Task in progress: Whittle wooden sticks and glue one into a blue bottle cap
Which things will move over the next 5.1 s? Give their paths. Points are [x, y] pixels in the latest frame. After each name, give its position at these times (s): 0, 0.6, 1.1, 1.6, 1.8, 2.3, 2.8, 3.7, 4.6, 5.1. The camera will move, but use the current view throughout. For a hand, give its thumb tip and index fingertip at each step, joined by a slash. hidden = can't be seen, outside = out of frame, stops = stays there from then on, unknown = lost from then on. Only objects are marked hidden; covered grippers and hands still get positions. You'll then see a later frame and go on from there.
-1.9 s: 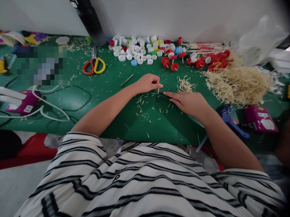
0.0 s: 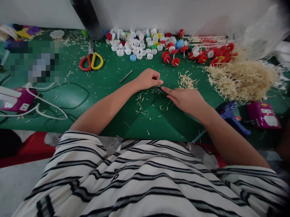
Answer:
red utility knife: [169, 93] [169, 93] [174, 96] [176, 97] [175, 94] [175, 96] [172, 96] [170, 97] [173, 98] [176, 94]
right hand: [169, 96]/[163, 89] [168, 94]/[161, 87] [173, 97]/[166, 90] [174, 98]/[165, 93] [174, 95]/[166, 90] [174, 97]/[166, 91] [170, 97]/[161, 92] [168, 98]/[160, 92] [172, 100]/[163, 94] [176, 96]/[166, 90]

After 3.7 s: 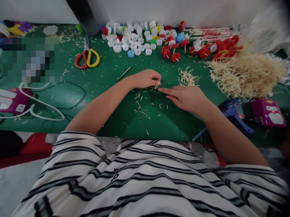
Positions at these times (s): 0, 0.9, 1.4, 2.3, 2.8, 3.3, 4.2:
red utility knife: [169, 95] [173, 96] [176, 91] [173, 96] [171, 93] [176, 95] [173, 92]
right hand: [168, 96]/[159, 90] [172, 98]/[162, 91] [176, 93]/[166, 87] [172, 97]/[162, 90] [170, 94]/[161, 87] [175, 97]/[166, 91] [173, 94]/[163, 87]

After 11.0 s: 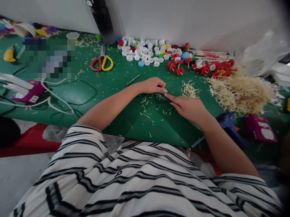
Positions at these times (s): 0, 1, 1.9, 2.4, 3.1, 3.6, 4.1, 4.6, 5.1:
red utility knife: [173, 102] [171, 104] [173, 104] [173, 102] [174, 102] [172, 102] [181, 105] [179, 107] [179, 107]
blue hot glue gun: [229, 125] [229, 125] [229, 125] [229, 125] [229, 125] [229, 125] [229, 125] [229, 125] [236, 128]
right hand: [172, 103]/[166, 95] [170, 106]/[164, 97] [172, 105]/[165, 98] [171, 103]/[165, 95] [174, 102]/[167, 95] [171, 103]/[164, 96] [178, 107]/[170, 101] [217, 115]/[231, 100] [227, 135]/[245, 123]

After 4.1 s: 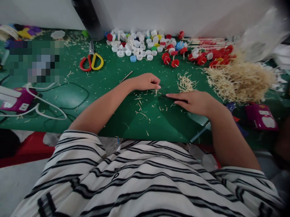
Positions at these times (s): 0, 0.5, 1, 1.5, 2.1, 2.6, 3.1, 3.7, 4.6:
blue hot glue gun: [233, 113] [233, 113] [237, 119] [247, 113] [218, 113] stops
left hand: [158, 88]/[151, 88] [156, 91]/[156, 90] [156, 91]/[156, 90] [167, 85]/[170, 78] [182, 93]/[187, 88] [185, 92]/[182, 92] [185, 87]/[181, 89] [186, 93]/[185, 91] [183, 91]/[183, 91]
right hand: [175, 102]/[166, 96] [216, 107]/[229, 90] [227, 126]/[245, 113] [228, 124]/[249, 110] [207, 125]/[219, 108] [205, 124]/[216, 108] [206, 125]/[217, 108] stops

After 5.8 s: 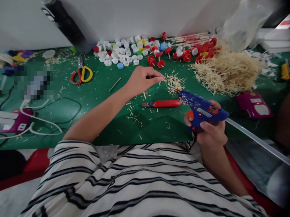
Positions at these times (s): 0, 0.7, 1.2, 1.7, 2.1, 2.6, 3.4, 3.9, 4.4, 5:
red utility knife: [162, 104] [162, 104] [162, 104] [163, 102] [158, 93] [146, 90] [131, 90] [133, 91] [151, 104] [144, 126]
blue hot glue gun: [202, 110] [207, 108] [210, 108] [218, 114] [221, 117] [223, 115] [218, 116] [218, 119] stops
left hand: [164, 78]/[162, 80] [177, 92]/[177, 91] [174, 98]/[176, 97] [160, 105]/[160, 101] [157, 99]/[155, 94] [145, 96]/[143, 91] [130, 97]/[127, 93] [131, 99]/[129, 95] [147, 111]/[144, 109] [126, 94]/[129, 96]
right hand: [200, 123]/[208, 104] [202, 122]/[213, 104] [206, 121]/[216, 103] unknown

